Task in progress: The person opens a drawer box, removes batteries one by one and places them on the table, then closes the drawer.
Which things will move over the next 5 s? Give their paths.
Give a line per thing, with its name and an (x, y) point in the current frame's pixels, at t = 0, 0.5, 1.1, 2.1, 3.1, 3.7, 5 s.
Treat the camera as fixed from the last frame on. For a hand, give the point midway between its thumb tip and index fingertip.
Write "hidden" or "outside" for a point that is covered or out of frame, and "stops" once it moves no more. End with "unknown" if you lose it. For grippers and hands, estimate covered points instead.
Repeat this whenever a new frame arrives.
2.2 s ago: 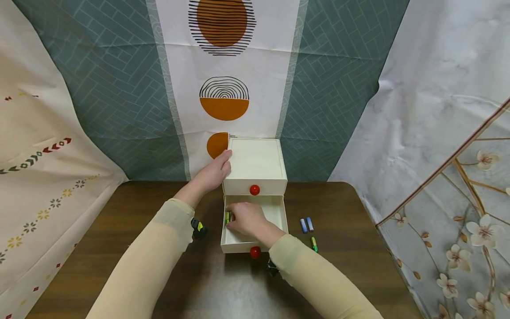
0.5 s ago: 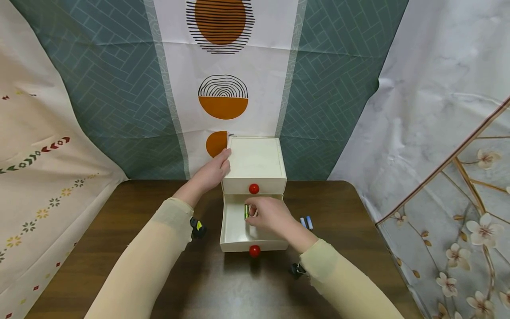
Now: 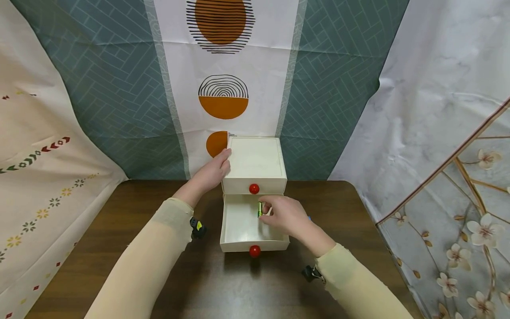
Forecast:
green and yellow battery: (260, 209) (276, 208) (289, 211) (303, 226) (309, 238) (309, 241) (308, 242)
right hand: (259, 214) (273, 211) (288, 213) (301, 227) (306, 240) (306, 242) (306, 244)

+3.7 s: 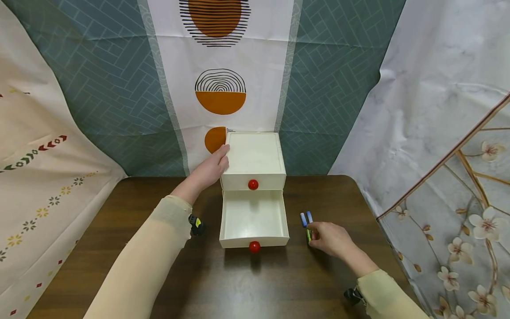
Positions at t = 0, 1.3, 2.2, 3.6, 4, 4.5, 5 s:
right hand: (306, 237) (306, 239) (306, 239) (306, 238) (303, 232) (298, 231) (294, 233)

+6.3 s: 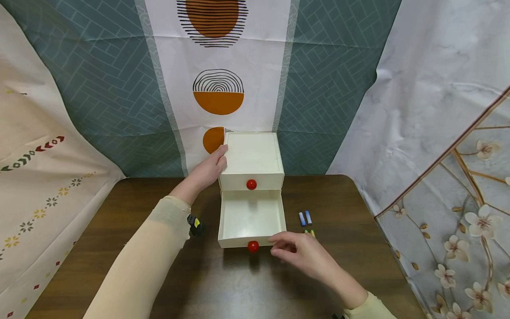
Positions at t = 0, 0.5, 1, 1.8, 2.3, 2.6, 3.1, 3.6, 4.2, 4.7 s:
white drawer with red knob: (253, 221) (253, 221) (253, 221) (253, 221) (252, 220) (251, 220) (251, 217) (251, 214) (250, 210) (251, 206)
right hand: (268, 250) (261, 251) (257, 251) (253, 251) (251, 249) (251, 248) (251, 243) (250, 238) (249, 230) (250, 222)

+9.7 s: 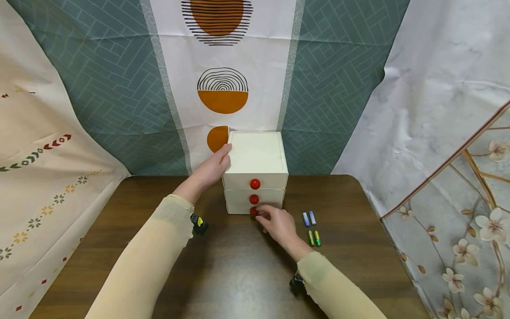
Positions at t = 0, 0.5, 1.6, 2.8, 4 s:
right hand: (253, 214) (252, 213) (251, 212) (250, 217) (250, 230)

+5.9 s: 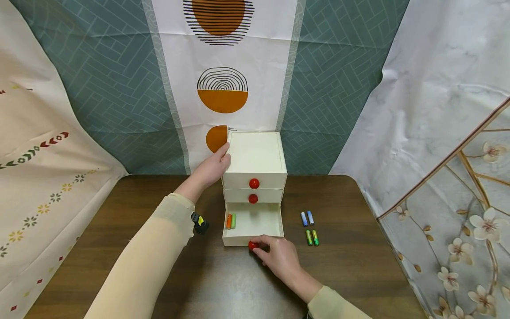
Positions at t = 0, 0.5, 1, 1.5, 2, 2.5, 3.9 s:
right hand: (250, 246) (251, 251) (251, 252) (251, 253) (252, 251) (253, 239) (237, 224)

